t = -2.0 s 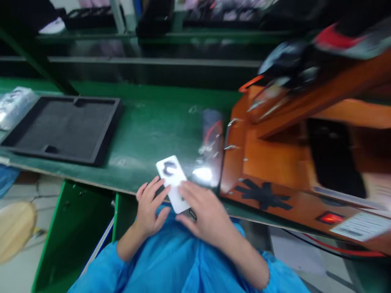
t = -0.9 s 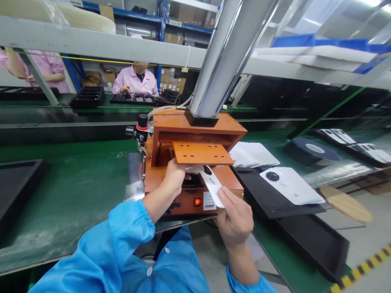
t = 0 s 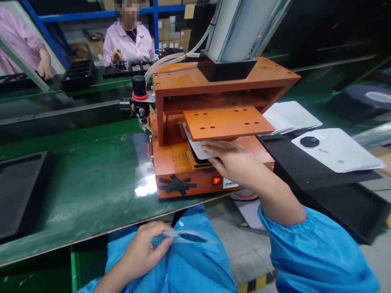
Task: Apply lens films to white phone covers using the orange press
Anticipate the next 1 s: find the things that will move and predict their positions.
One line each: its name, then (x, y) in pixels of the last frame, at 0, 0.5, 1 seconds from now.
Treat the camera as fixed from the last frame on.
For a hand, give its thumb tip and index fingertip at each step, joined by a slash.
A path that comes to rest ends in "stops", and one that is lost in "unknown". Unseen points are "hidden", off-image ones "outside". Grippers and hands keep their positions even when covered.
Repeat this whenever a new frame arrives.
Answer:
right hand: (212, 157)/(203, 148) (196, 146)/(197, 132) unknown

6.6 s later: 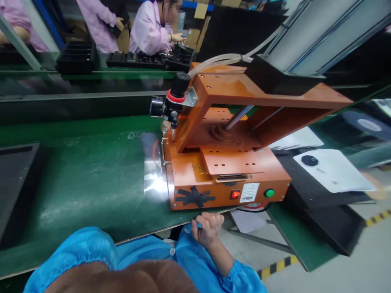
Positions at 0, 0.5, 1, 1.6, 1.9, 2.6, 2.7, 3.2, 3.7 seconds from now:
right hand: (197, 217)/(197, 220) (196, 218)/(197, 220) (193, 217)/(195, 219) (192, 218)/(196, 221) (193, 219)/(196, 221) (193, 217)/(198, 222) (192, 220)/(196, 225) (149, 225)/(144, 220) (142, 211)/(137, 210)

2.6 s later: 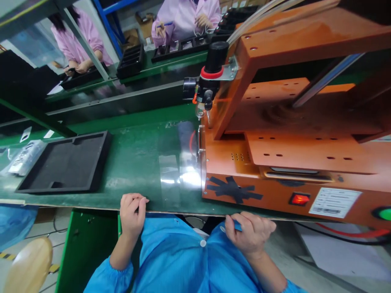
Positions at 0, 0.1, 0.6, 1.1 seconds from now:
clear plastic film sheet: (170, 179) (170, 179) (172, 175) (167, 170)
left hand: (142, 198)/(148, 201) (147, 196)/(152, 195) (170, 195)/(171, 184) (166, 190)/(167, 191)
right hand: (227, 211)/(234, 217) (226, 213)/(231, 219) (178, 202)/(173, 197) (173, 190)/(169, 188)

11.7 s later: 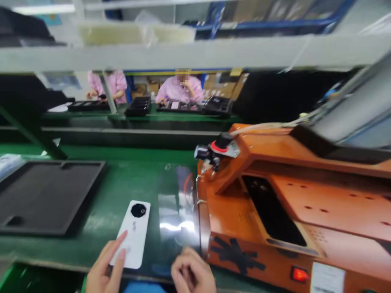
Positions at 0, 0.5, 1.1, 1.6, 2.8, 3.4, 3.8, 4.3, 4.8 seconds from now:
white phone cover: (132, 234) (155, 255) (157, 253) stops
left hand: (122, 252)/(123, 235) outside/(147, 272) outside/(159, 265) stops
right hand: (168, 264)/(172, 277) (159, 219)/(163, 223) (157, 225)/(158, 232) (157, 223)/(158, 230) (157, 222)/(159, 229) (157, 223)/(160, 231) (155, 226)/(158, 234) (158, 223)/(159, 230) (158, 223)/(160, 229)

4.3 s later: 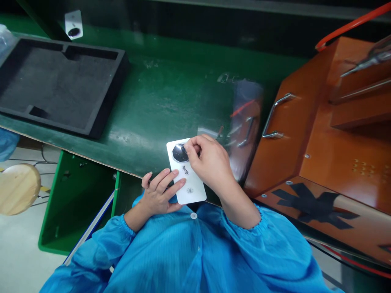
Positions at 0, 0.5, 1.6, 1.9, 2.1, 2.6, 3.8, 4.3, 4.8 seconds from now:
white phone cover: (186, 171) (186, 171) (184, 172) (187, 184) (292, 231) outside outside stops
left hand: (184, 202)/(183, 180) (184, 203)/(183, 180) (176, 201)/(182, 180) (157, 196)/(162, 177) (157, 182)/(163, 165) (165, 177)/(177, 168) (279, 191)/(286, 144) (295, 183)/(286, 132) (203, 184)/(212, 183)
right hand: (188, 145)/(188, 152) (188, 145)/(190, 151) (199, 182)/(196, 160) (200, 214)/(188, 200) (294, 262)/(285, 253) outside outside outside (294, 246)/(293, 252)

